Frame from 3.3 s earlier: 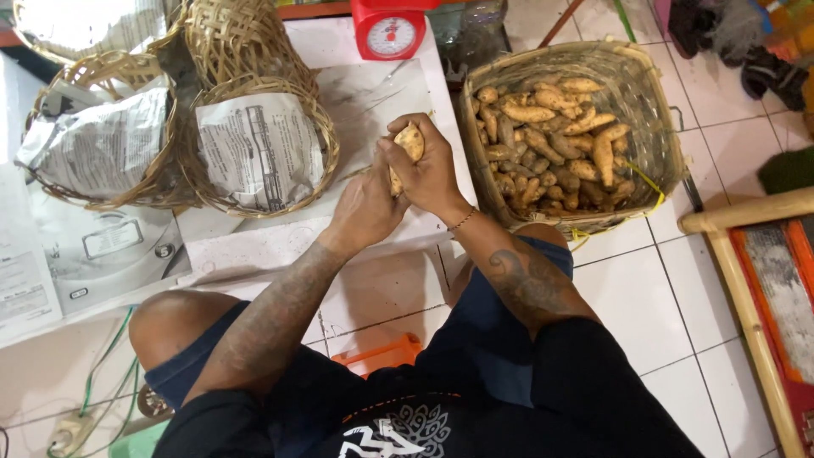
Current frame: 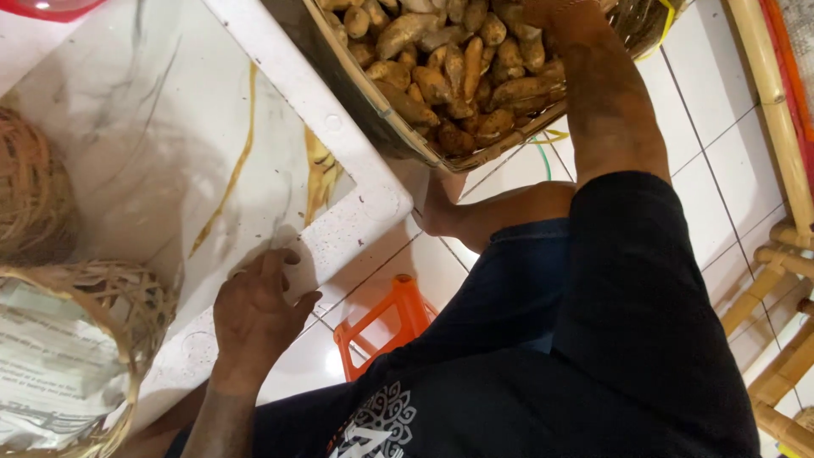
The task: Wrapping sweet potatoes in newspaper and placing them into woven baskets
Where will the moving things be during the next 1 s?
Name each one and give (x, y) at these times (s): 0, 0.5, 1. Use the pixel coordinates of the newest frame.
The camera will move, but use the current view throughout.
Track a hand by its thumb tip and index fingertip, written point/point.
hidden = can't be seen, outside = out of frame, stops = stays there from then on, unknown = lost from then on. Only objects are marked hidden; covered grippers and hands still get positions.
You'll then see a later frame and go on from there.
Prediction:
left hand: (310, 297)/(292, 263) (308, 301)/(290, 266) (325, 306)/(297, 263)

